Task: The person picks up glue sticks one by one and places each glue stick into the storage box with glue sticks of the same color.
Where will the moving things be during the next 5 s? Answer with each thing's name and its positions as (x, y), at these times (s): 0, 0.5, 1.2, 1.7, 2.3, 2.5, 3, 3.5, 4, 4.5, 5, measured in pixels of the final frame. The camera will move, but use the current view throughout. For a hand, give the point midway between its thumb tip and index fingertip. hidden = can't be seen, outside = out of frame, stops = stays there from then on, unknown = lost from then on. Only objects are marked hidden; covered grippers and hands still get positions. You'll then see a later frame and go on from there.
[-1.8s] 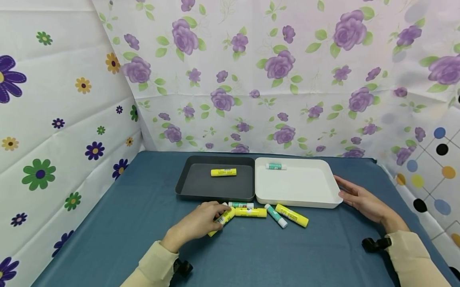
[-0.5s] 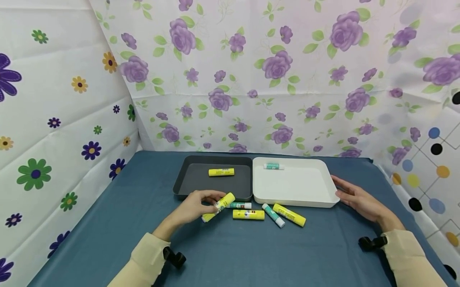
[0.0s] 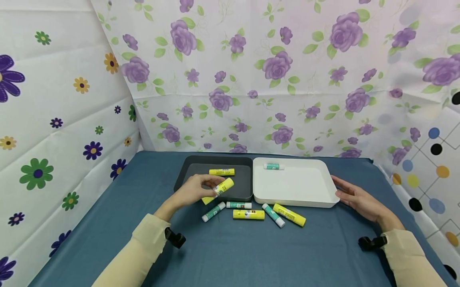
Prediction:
yellow glue stick: (218, 191) (218, 176) (218, 168) stops
left hand: (220, 186) (220, 172) (220, 163) stops

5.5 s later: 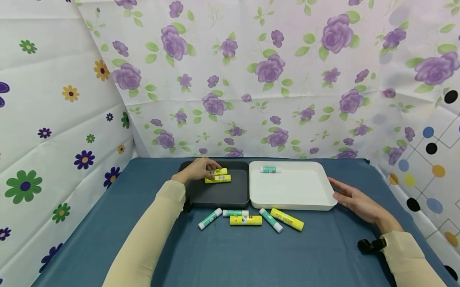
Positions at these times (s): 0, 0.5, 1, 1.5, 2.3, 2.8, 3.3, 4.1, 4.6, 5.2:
green and white glue stick: (210, 218) (210, 218) (210, 218) (210, 218) (210, 218) (210, 218) (211, 217) (208, 220) (222, 203) (257, 176)
left hand: (216, 172) (214, 171) (213, 173) (210, 182) (212, 202) (211, 210) (214, 214) (208, 216) (222, 201) (254, 175)

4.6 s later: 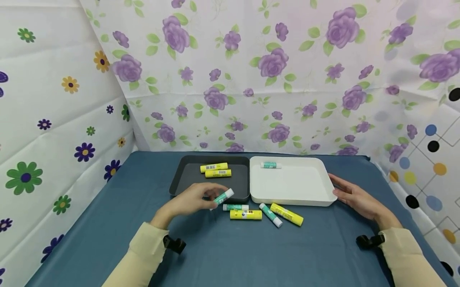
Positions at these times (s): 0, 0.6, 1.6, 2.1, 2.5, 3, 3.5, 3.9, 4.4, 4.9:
green and white glue stick: (222, 198) (257, 172) (274, 170) (274, 176) (274, 178) (274, 178) (275, 177) (274, 175) (273, 170) (271, 169)
left hand: (222, 196) (255, 171) (272, 169) (272, 173) (272, 176) (271, 176) (272, 174) (271, 170) (270, 168) (265, 171)

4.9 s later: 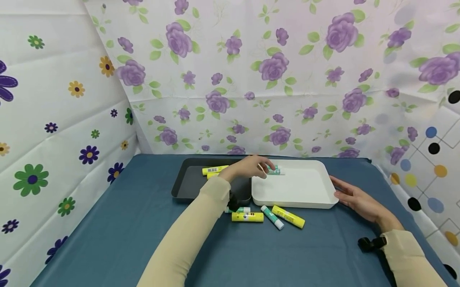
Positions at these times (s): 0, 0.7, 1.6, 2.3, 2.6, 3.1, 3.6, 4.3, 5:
yellow glue stick: (247, 217) (247, 217) (247, 217) (247, 217) (247, 216) (248, 222) (249, 224) (245, 221) (238, 205)
left hand: (267, 173) (245, 189) (236, 203) (240, 212) (240, 214) (244, 220) (245, 223) (242, 218) (234, 201)

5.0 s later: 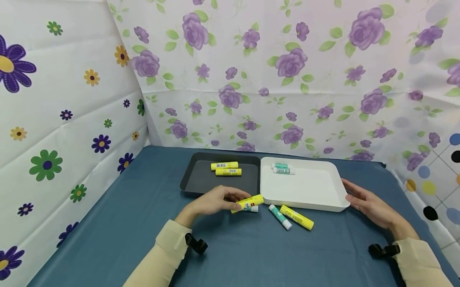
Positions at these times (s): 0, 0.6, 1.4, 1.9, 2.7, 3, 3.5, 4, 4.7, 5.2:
yellow glue stick: (247, 203) (228, 175) (222, 176) stops
left hand: (243, 199) (225, 171) (219, 173) (218, 173) (221, 166) (225, 164) (231, 166) (237, 177) (239, 193) (238, 200)

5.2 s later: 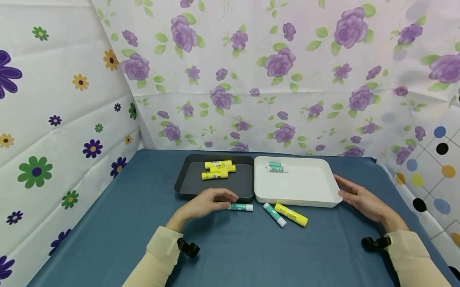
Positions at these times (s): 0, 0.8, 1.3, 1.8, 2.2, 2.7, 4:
green and white glue stick: (240, 206) (241, 210) (242, 214) (241, 215) (240, 215) (240, 215) (256, 179)
left hand: (232, 200) (233, 207) (234, 212) (234, 213) (234, 213) (233, 213) (249, 179)

